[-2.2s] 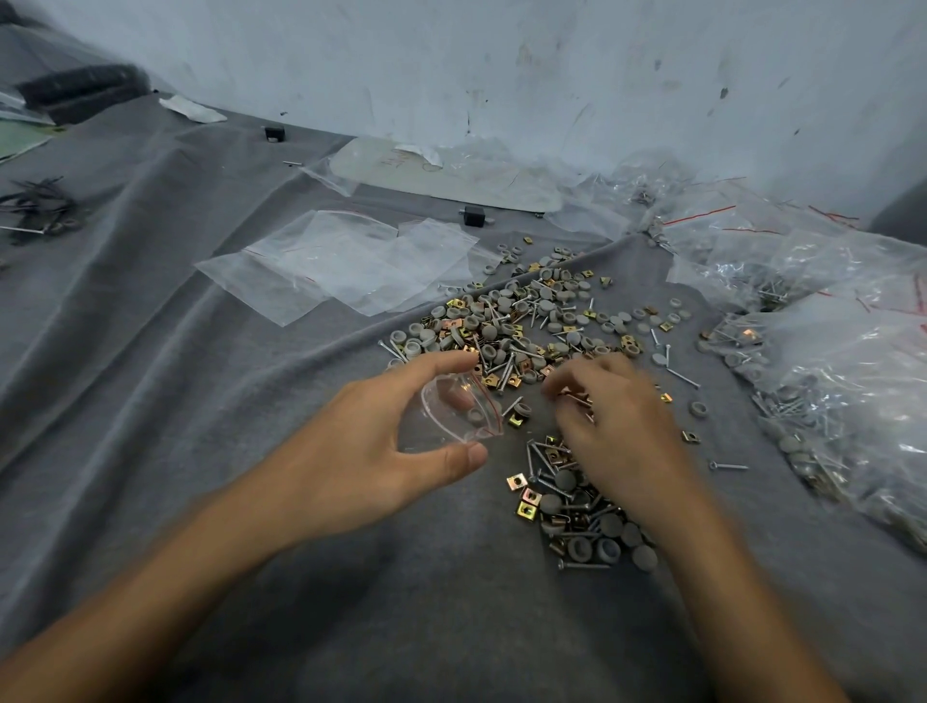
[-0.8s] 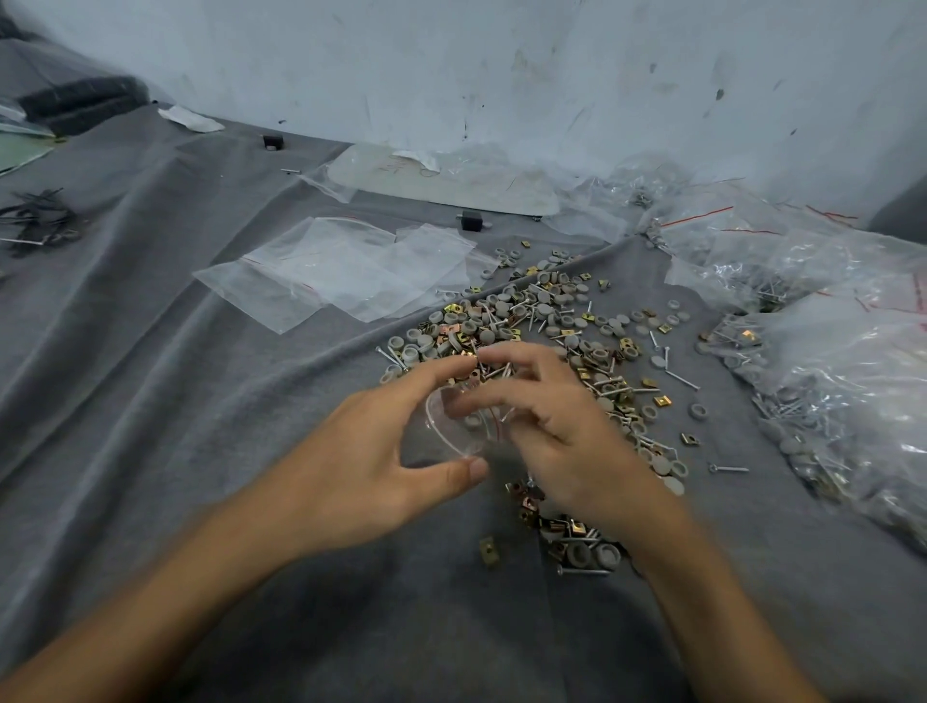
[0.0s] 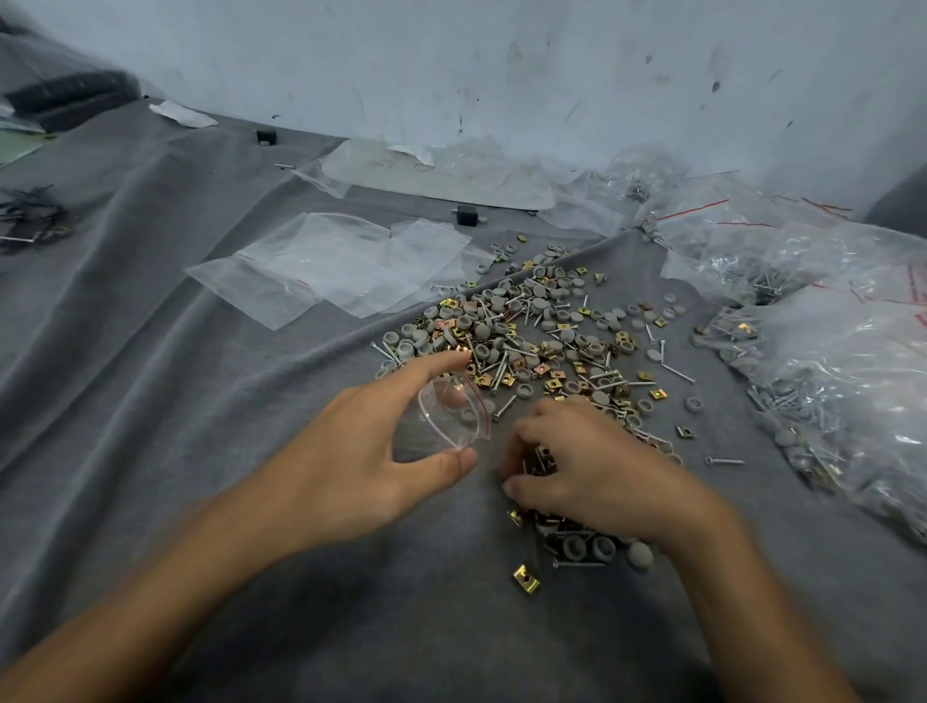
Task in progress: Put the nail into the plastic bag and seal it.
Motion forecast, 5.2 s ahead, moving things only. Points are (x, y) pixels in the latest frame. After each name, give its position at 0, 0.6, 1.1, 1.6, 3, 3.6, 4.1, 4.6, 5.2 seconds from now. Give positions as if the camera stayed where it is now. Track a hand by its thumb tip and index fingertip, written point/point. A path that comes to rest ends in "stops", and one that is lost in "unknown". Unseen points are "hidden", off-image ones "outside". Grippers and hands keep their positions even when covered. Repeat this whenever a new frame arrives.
clear zip bag with red seal: (446, 416) (444, 420) (429, 398) (444, 391) (460, 417) (456, 418) (476, 396) (535, 354) (910, 321)
left hand: (480, 463)/(477, 349) (476, 460)/(485, 354) (425, 360)/(413, 347) (419, 343)/(417, 348) (442, 356)/(452, 355) (450, 362)/(458, 358) (418, 340)/(426, 343) (373, 313)/(385, 308) (398, 325)/(402, 325)
right hand: (497, 481)/(498, 472) (501, 431)/(442, 415) (456, 401)/(463, 383) (480, 406)/(490, 363) (454, 389)/(464, 371) (506, 382)/(512, 380) (563, 363)/(574, 367) (552, 343)/(553, 357) (848, 346)/(853, 341)

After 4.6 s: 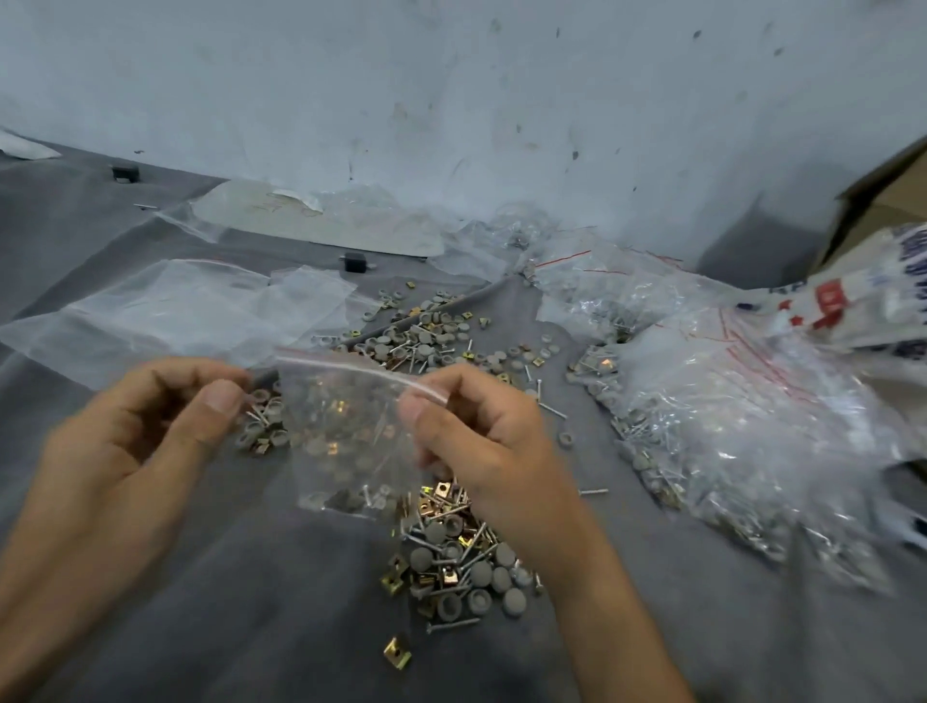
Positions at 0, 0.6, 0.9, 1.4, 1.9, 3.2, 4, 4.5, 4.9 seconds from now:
clear zip bag with red seal: (352, 432) (660, 388) stops
clear zip bag with red seal: hidden hidden (206, 310) (217, 313) (303, 333) (340, 484) (342, 464) (324, 494) (350, 485)
left hand: (202, 386)/(231, 373) (250, 390)/(259, 388) (229, 357)/(236, 356) (190, 324)/(202, 338) (244, 314)/(271, 355) (345, 506)/(325, 477) (359, 511)/(342, 484) (386, 574)/(377, 434) (324, 564)/(325, 406)
right hand: (405, 403)/(406, 418) (673, 382)/(675, 377) (432, 423)/(431, 403) (388, 462)/(377, 443) (378, 417)/(397, 362) (326, 472)/(320, 500) (332, 456)/(343, 487) (370, 466)/(341, 464) (394, 438)/(368, 443)

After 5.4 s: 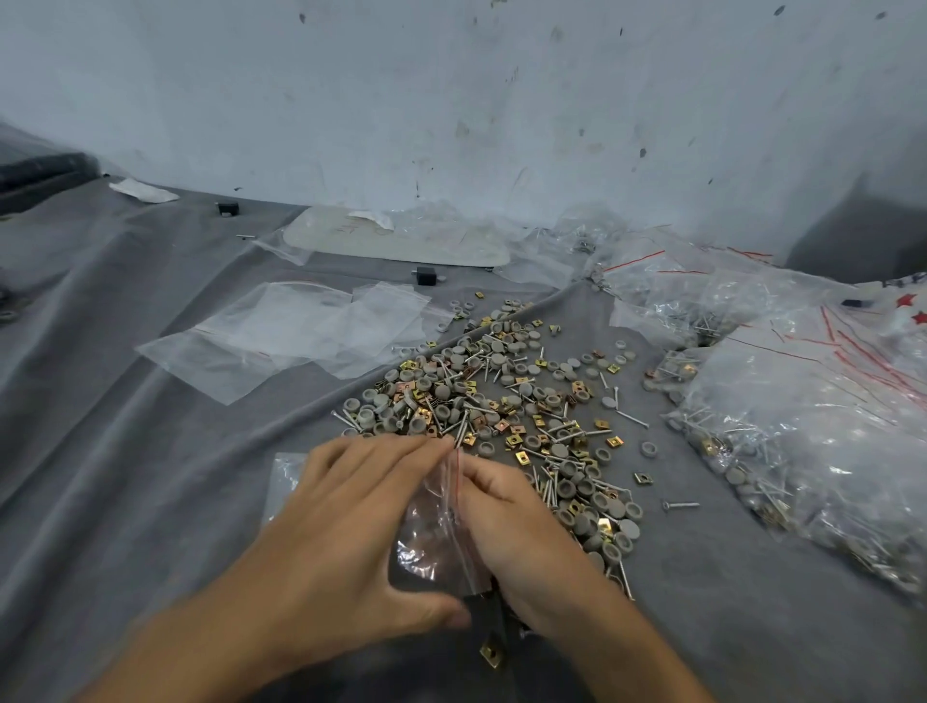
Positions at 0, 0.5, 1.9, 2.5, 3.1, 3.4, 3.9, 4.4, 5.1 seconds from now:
clear zip bag with red seal: (417, 525) (425, 525) (426, 518) (423, 503) (427, 508) (426, 506) (419, 490) (419, 482) (414, 484)
grey plastic cap: hidden hidden hidden hidden (579, 472) (579, 452) (456, 470) (453, 480) hidden
left hand: (478, 631)/(455, 449) (455, 598)/(462, 435) (473, 591)/(464, 473) (453, 563)/(445, 463) (458, 561)/(451, 464) (454, 561)/(446, 465) (453, 552)/(442, 428) (456, 540)/(441, 420) (441, 533)/(431, 431)
right hand: (430, 458)/(396, 469) (428, 467)/(405, 501) (416, 477)/(425, 524) (526, 454)/(528, 444) (563, 479)/(553, 460) (570, 460)/(555, 443) (455, 492)/(440, 463) (453, 489)/(439, 444) (568, 475)/(568, 465)

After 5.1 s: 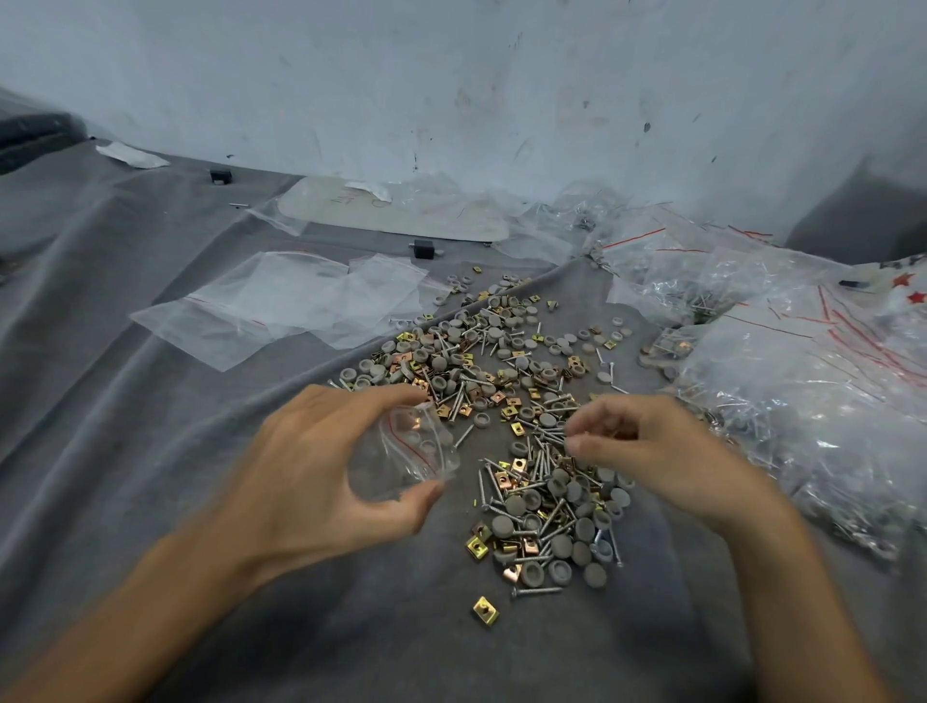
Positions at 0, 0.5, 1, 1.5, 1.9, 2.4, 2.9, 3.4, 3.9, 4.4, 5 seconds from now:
grey plastic cap: hidden (553, 473) (456, 433) hidden hidden hidden hidden hidden hidden hidden hidden
grey plastic cap: hidden hidden hidden hidden (529, 498) (483, 429) hidden hidden hidden hidden hidden
grey plastic cap: hidden hidden hidden hidden hidden hidden hidden (500, 521) (467, 439) hidden hidden
right hand: (563, 444)/(563, 434) (545, 485)/(548, 471) (458, 451)/(445, 426) (533, 456)/(524, 448) (527, 505)/(522, 495) (484, 438)/(492, 427) (489, 455)/(489, 453) (495, 528)/(498, 515) (463, 452)/(476, 440) (496, 435)/(495, 430) (434, 431)/(445, 422)

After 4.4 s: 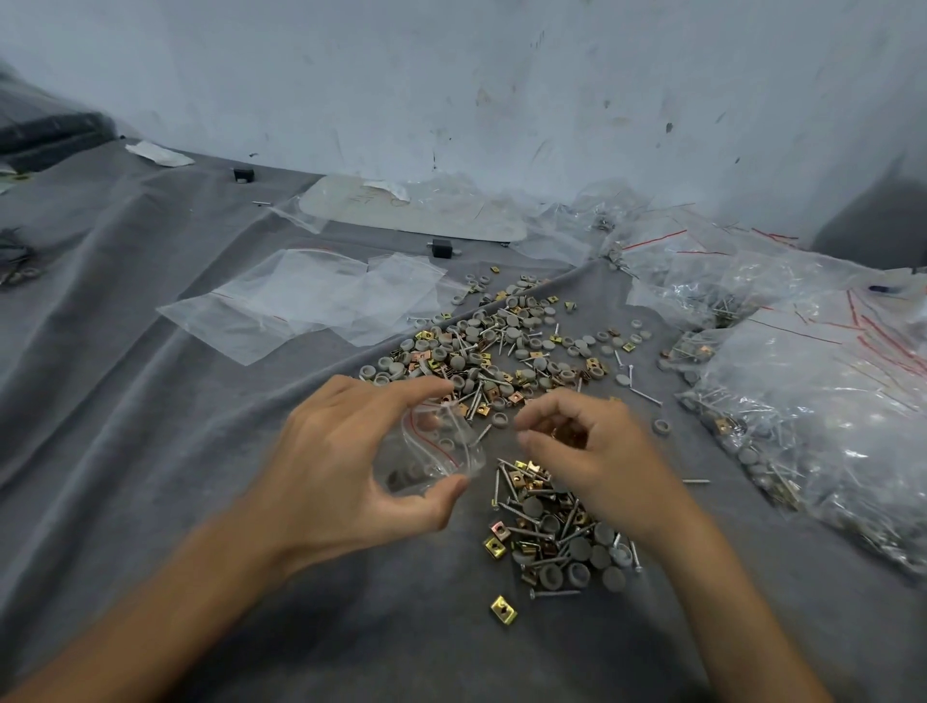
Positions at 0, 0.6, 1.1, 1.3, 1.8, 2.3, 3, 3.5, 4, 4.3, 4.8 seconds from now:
clear zip bag with red seal: (433, 445) (433, 445) (422, 445) (429, 441) (440, 462) (336, 373) (377, 400) (393, 409) (412, 425) (412, 423) (406, 420)
silver nail: hidden hidden hidden hidden hidden hidden hidden (542, 458) (460, 384) hidden hidden
left hand: (461, 483)/(452, 388) (459, 480)/(446, 388) (460, 477)/(449, 383) (459, 478)/(449, 380) (479, 569)/(458, 362) (388, 388)/(374, 303) (430, 432)/(408, 338) (440, 446)/(426, 345) (452, 474)/(444, 356) (449, 471)/(445, 358) (446, 463)/(441, 349)
right hand: (516, 434)/(515, 430) (452, 429)/(463, 421) (462, 422)/(448, 404) (507, 383)/(493, 381) (451, 425)/(446, 416) (501, 431)/(499, 428) (504, 475)/(509, 464) (541, 468)/(544, 461) (479, 376)/(485, 362) (451, 375)/(457, 342) (548, 440)/(594, 468)

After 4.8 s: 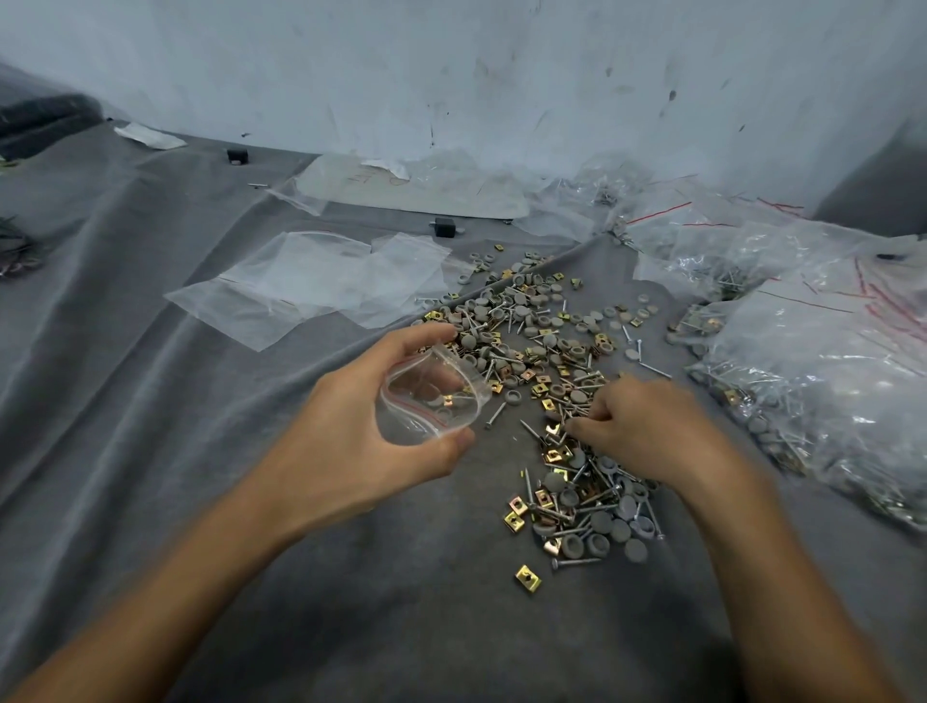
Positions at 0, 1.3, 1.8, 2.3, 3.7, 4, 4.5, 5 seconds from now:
left hand: (471, 439)/(460, 328) (473, 448)/(468, 336) (468, 442)/(462, 330) (470, 440)/(463, 329) (474, 444)/(468, 333) (472, 453)/(481, 342) (472, 448)/(471, 335) (469, 445)/(468, 335)
right hand: (562, 416)/(608, 442) (466, 391)/(460, 387) (520, 346)/(522, 352) (540, 459)/(530, 434) (557, 425)/(550, 424) (494, 378)/(494, 362) (568, 427)/(566, 396) (581, 400)/(572, 404)

